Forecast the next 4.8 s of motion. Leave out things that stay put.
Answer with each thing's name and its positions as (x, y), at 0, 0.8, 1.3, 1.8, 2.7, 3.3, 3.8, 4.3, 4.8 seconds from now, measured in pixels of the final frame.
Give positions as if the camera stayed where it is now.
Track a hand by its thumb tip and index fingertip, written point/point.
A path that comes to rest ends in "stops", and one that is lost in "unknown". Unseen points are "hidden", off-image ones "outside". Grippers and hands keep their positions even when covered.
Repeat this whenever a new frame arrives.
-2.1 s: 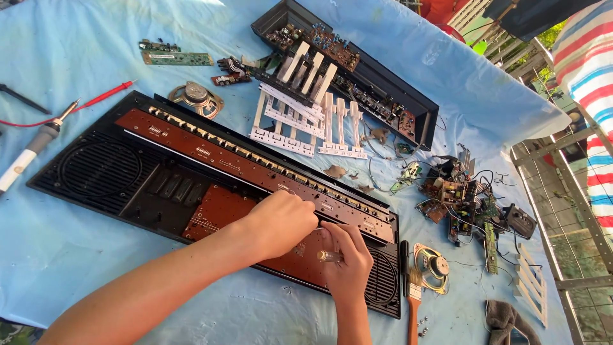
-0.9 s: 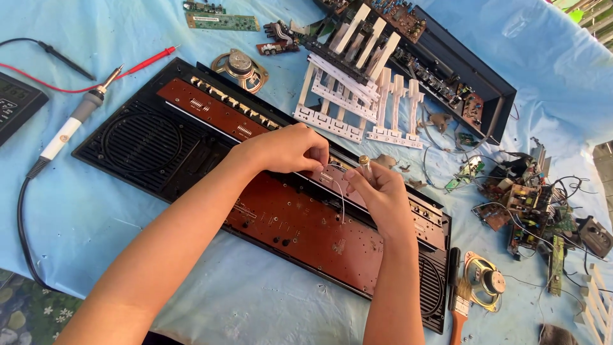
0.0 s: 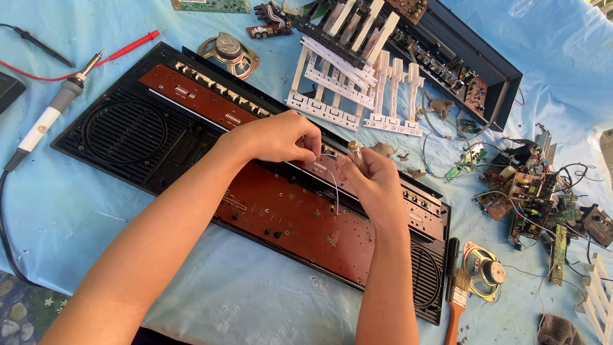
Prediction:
clear-handled screwdriver with brass cap: (357, 155) (356, 156) (354, 157) (353, 157) (354, 158) (354, 157) (353, 157) (352, 158) (333, 177)
thin white wire: (333, 178) (334, 178) (333, 177) (333, 177) (334, 179) (333, 178) (334, 179) (333, 179) (324, 195)
left hand: (313, 156)/(316, 158) (311, 160)/(314, 161) (307, 160)/(307, 160) (308, 160)/(299, 165) (309, 162)/(302, 165) (308, 163)/(308, 166) stops
right hand: (341, 159)/(342, 175) (342, 161)/(343, 178) (341, 161)/(342, 178) (342, 161)/(343, 177) (343, 160)/(343, 177) (343, 161)/(343, 177) (343, 161)/(343, 176) (344, 162)/(344, 176) (330, 187)/(326, 190)

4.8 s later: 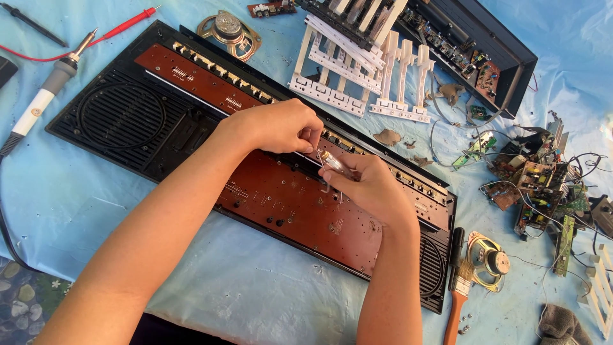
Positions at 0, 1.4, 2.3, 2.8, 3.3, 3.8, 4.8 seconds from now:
clear-handled screwdriver with brass cap: (336, 165) (335, 167) (341, 151) (341, 155) (341, 161) (331, 178) (323, 176)
thin white wire: (327, 184) (325, 184) (339, 190) (339, 193) (338, 193) (327, 160) (326, 154)
left hand: (309, 149)/(311, 150) (303, 145)/(306, 146) (317, 159)/(317, 162) (319, 163)/(318, 164) (301, 159)/(302, 161) (282, 137)/(273, 139) (285, 135)/(274, 139)
right hand: (333, 175)/(329, 179) (333, 179)/(328, 170) (322, 160)/(324, 176) (329, 163)/(329, 173) (332, 172)/(335, 180) (335, 190)/(342, 199) (329, 189)/(338, 194)

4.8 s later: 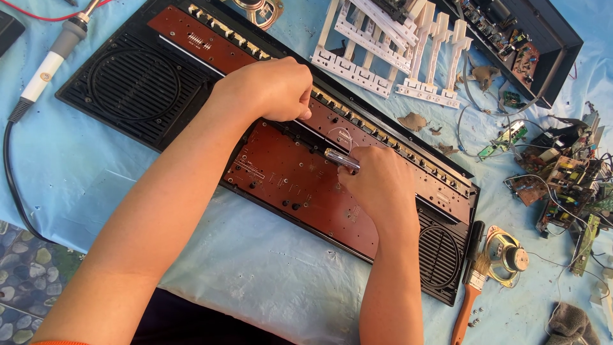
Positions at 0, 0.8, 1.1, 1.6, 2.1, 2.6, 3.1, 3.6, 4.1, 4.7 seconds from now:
clear-handled screwdriver with brass cap: (343, 160) (341, 161) (340, 165) (343, 164) (341, 170) (338, 169) (338, 171) (331, 173) stops
right hand: (349, 174)/(357, 180) (349, 178)/(356, 182) (349, 176)/(353, 183) (339, 177)/(344, 179) (344, 182)/(348, 179) (340, 182)/(345, 176) (338, 184)/(347, 176) (336, 186)/(346, 177) (338, 185)/(348, 177) (342, 185)/(349, 177)

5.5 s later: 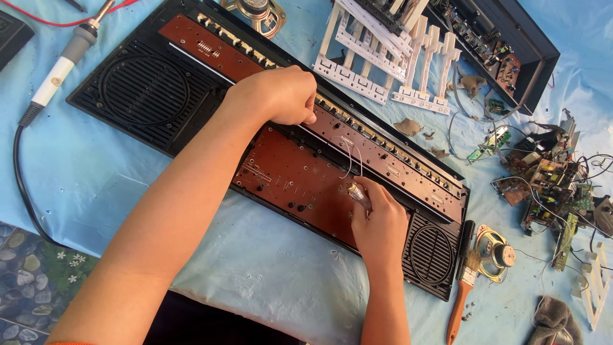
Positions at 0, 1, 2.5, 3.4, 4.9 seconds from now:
clear-handled screwdriver with brass cap: (360, 196) (352, 183) (367, 189) (373, 192) (377, 193)
thin white wire: (351, 160) (352, 150) (364, 152) (365, 154) (365, 157)
left hand: (306, 117)/(297, 125) (315, 117)/(297, 117) (344, 183)/(341, 180) (347, 183)/(342, 184) (351, 186)/(346, 185)
right hand: (358, 195)/(355, 182) (353, 185)/(350, 176) (358, 180)/(354, 181) (364, 180)/(355, 185) (363, 184)/(354, 193)

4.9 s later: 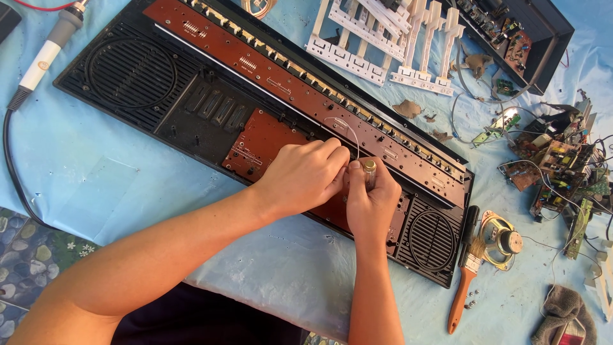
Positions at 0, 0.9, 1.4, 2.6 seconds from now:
left hand: (341, 167)/(336, 166) (340, 170)/(335, 167) (340, 168)/(334, 171) (332, 155)/(328, 168)

